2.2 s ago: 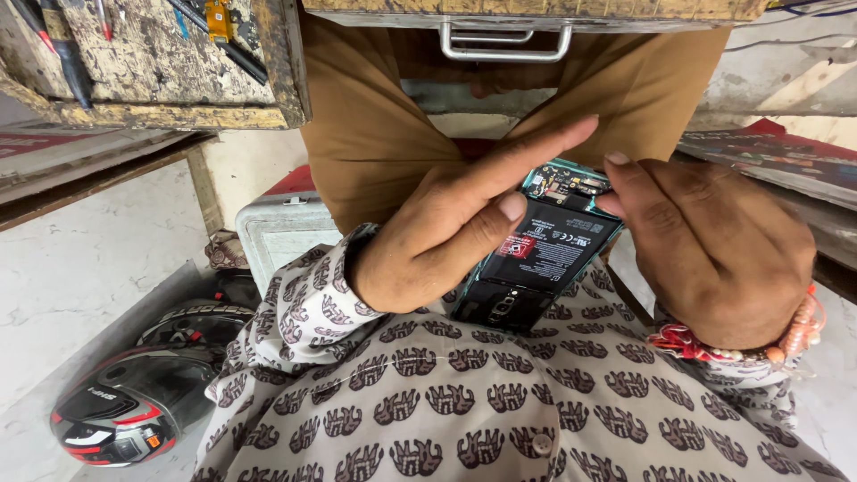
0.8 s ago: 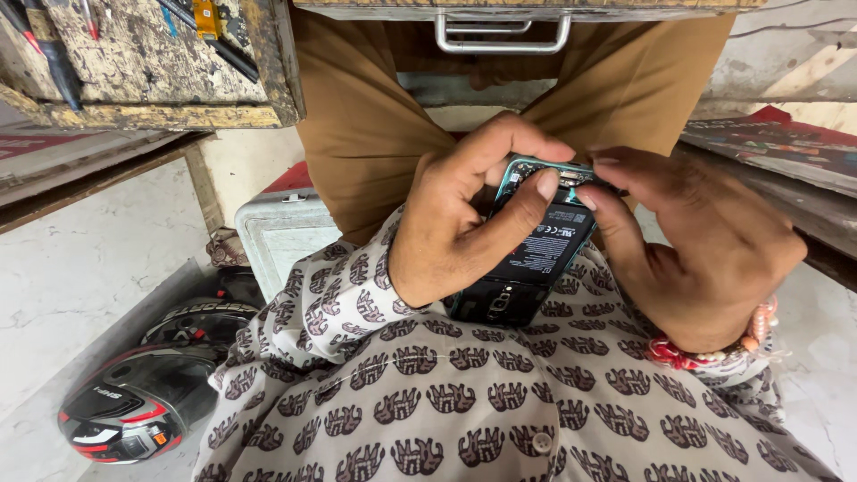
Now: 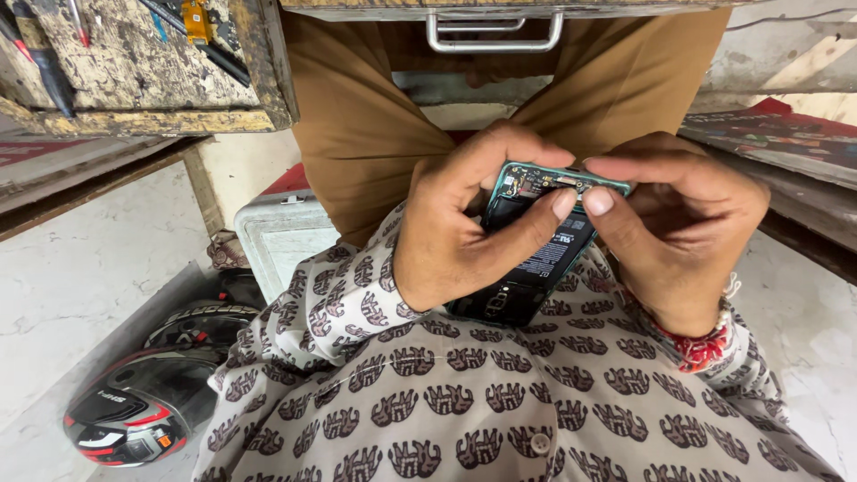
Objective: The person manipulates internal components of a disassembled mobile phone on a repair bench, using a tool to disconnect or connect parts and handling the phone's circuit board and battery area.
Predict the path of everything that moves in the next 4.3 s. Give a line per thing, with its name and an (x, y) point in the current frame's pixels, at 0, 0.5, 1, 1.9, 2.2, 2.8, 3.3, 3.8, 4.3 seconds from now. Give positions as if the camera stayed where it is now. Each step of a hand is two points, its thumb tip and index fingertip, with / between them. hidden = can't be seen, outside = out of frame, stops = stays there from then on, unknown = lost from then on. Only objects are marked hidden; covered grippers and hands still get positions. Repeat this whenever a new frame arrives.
left hand: (564, 203)/(557, 170) (559, 203)/(552, 174) (556, 202)/(553, 178) (541, 193)/(551, 165) (541, 187)/(554, 165) (539, 180)/(556, 165) (543, 176)/(561, 164) (541, 173)/(560, 163) (527, 172)/(556, 153)

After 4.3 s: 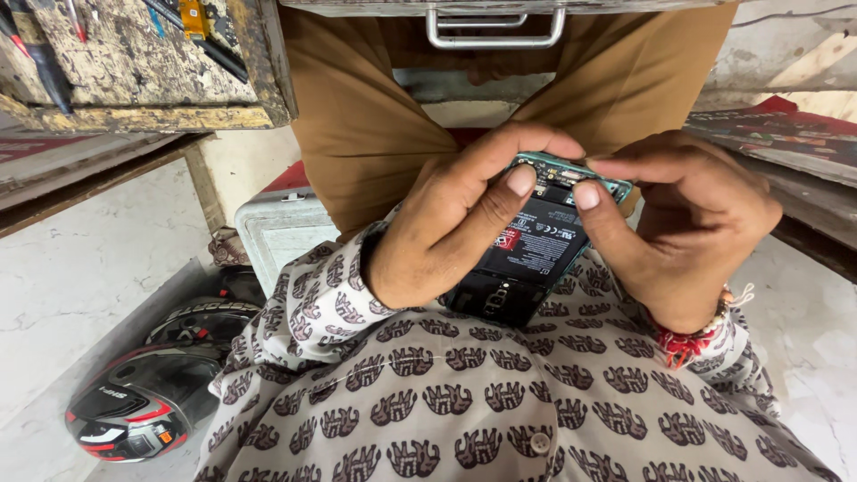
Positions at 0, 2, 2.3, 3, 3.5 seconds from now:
opened teal smartphone with exposed battery: (534, 242) hidden hidden outside outside
small black phone speaker module: hidden hidden hidden outside (535, 187)

